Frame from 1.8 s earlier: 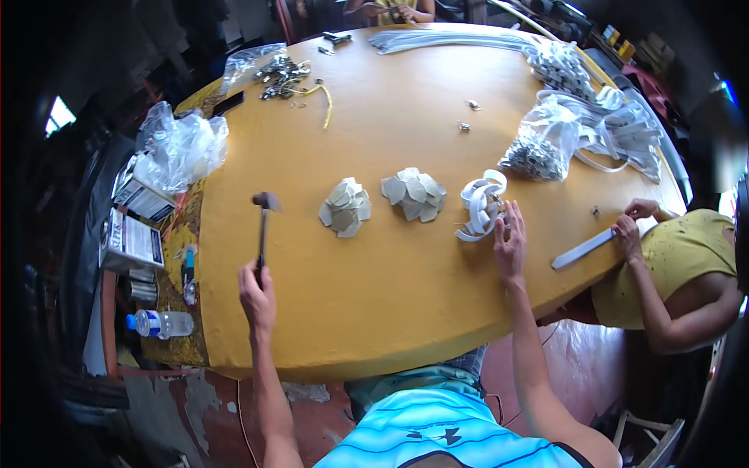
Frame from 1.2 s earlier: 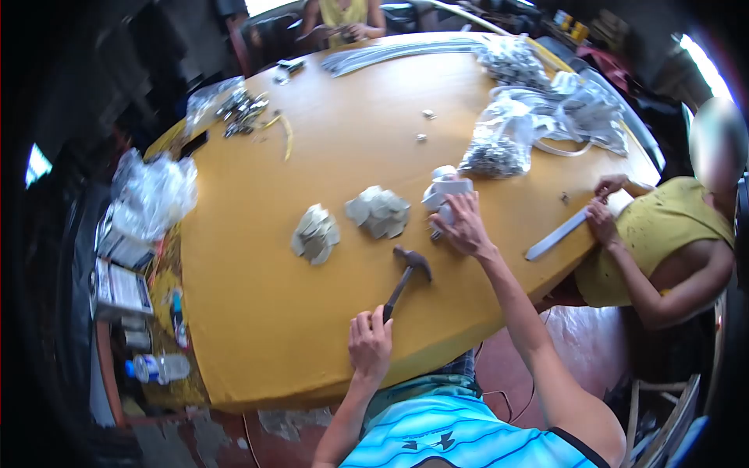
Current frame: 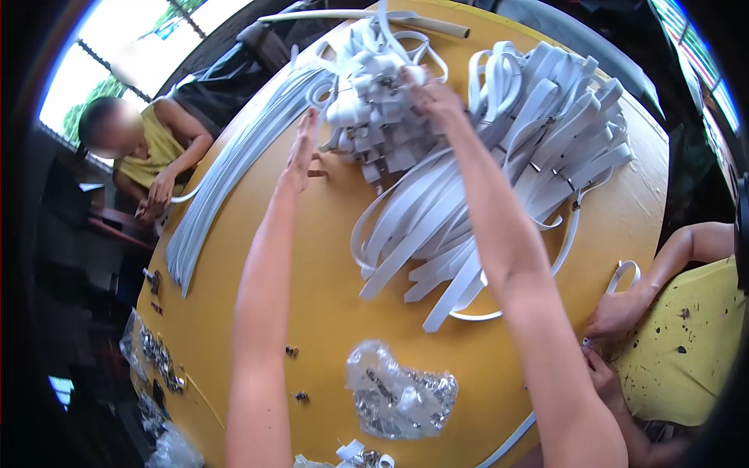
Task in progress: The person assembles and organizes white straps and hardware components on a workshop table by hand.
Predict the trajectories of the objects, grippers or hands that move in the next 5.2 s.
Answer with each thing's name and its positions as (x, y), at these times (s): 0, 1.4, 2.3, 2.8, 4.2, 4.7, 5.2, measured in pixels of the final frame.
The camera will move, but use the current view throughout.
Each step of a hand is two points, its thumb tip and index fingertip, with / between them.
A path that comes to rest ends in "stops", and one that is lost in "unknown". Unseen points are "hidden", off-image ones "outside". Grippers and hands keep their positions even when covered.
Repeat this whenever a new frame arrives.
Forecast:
large bundle of white buckled straps: (377, 103) (205, 397) (214, 417) (224, 411) (218, 420) (216, 423) (212, 423)
left hand: (312, 108)/(307, 122) (207, 415)/(210, 404) (189, 467)/(187, 461) (263, 441)/(266, 428) (242, 433)/(244, 425) (237, 439)/(239, 434) (235, 441)/(239, 436)
right hand: (400, 75)/(428, 70) (216, 445)/(235, 413) (243, 421)/(236, 407) (242, 374)/(189, 358) (226, 355)/(190, 343) (234, 363)/(205, 352) (226, 373)/(208, 358)

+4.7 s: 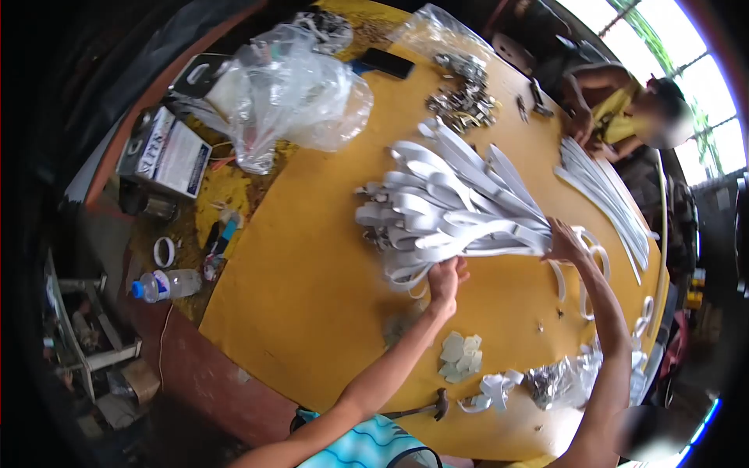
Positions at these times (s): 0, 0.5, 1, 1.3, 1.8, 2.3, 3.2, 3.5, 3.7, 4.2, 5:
large bundle of white buckled straps: (451, 211) (461, 212) (457, 202) (448, 207) (373, 221) (354, 242) (361, 204) (358, 213) (359, 214) (345, 218) (334, 225)
left hand: (454, 254)/(459, 254) (445, 248)/(450, 250) (422, 247)/(428, 251) (394, 222)/(400, 226) (343, 192)/(340, 201) (265, 178)/(275, 190) (336, 132)/(354, 104) (318, 145)/(315, 127) (284, 227)/(274, 209) (382, 364)/(383, 349) (319, 339)/(312, 316)
right hand: (544, 256)/(543, 217) (545, 254)/(546, 227) (552, 256)/(543, 233) (507, 281)/(503, 253) (347, 258)/(348, 254) (312, 334)/(350, 307) (282, 270)/(333, 246) (375, 280)/(379, 279) (412, 267)/(433, 258) (389, 241)/(396, 245) (420, 236)/(417, 232)

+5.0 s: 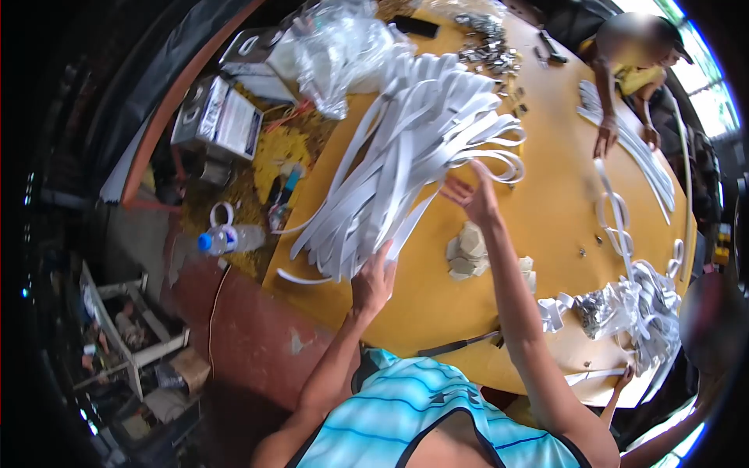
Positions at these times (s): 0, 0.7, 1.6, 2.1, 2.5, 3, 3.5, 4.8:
large bundle of white buckled straps: (398, 158) (420, 143) (412, 152) stops
looped white strap: (613, 222) (613, 222) (631, 173) (677, 126) (622, 200) (577, 140) (602, 122) (322, 87)
long white strap with buckle: (617, 220) (617, 220) (652, 219) (677, 76) (587, 111) (447, 78) hidden hidden
left hand: (391, 264)/(385, 240) (387, 272)/(390, 246) (534, 226)/(542, 192) (578, 120)/(582, 95) (502, 31)/outside (346, 121)/(345, 112) (365, 217)/(349, 185) unknown
right hand: (473, 162)/(467, 164) (497, 141)/(491, 157) (663, 152)/(651, 147) unknown

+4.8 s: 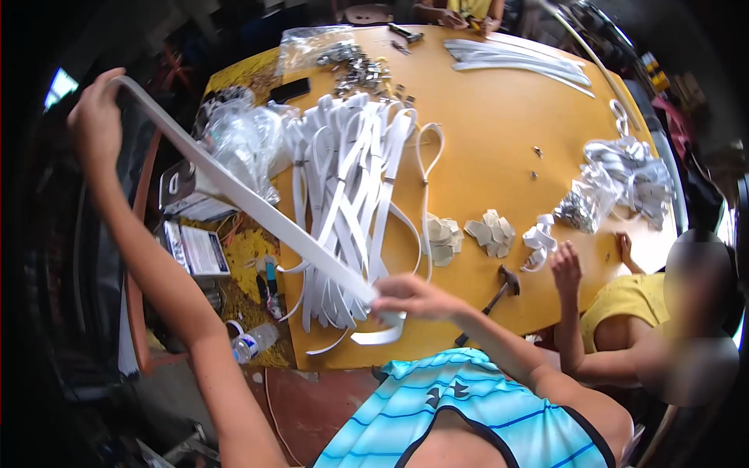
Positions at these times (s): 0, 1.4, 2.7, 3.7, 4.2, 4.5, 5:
clear bag of metal buckles: (584, 201) (584, 201) (573, 204) (589, 241) (600, 257) (621, 236) (606, 229)
bunch of short curled white straps: (538, 241) (546, 243) (471, 173) (477, 182) stops
bundle of folded white straps: (630, 178) (630, 178) (630, 178) (630, 178) (639, 169) (638, 168) (652, 155)
left hand: (111, 83)/(116, 68) (536, 261)/(546, 225) (467, 182)/(468, 170) (578, 150)/(573, 141) (608, 147)/(600, 129) (617, 174)/(612, 149) (612, 179)/(612, 157)
right hand: (376, 304)/(368, 309) (536, 270)/(566, 241) (561, 208)/(568, 199) (592, 211)/(597, 212) (595, 254)/(594, 242) (554, 72)/(553, 60) (580, 64)/(577, 54)

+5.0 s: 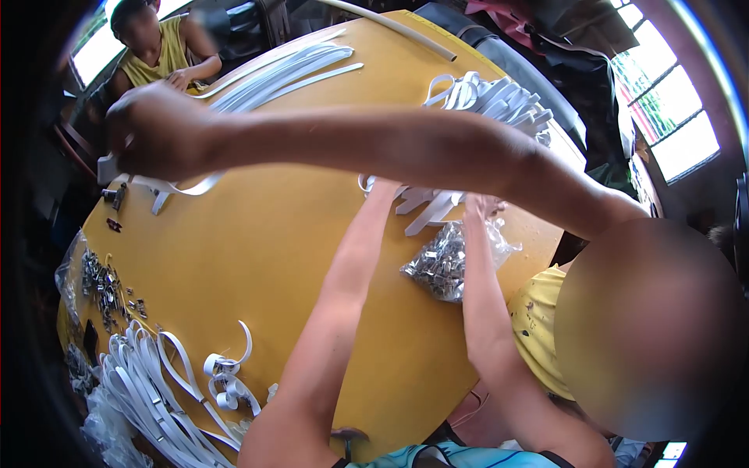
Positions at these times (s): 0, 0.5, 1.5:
bundle of folded white straps: (474, 129) (452, 147) (344, 231)
left hand: (433, 180)/(419, 140) (428, 145)/(396, 137) (324, 294)/(328, 300)
right hand: (139, 167)/(122, 157) (467, 162)/(474, 170) (352, 277)/(351, 273)

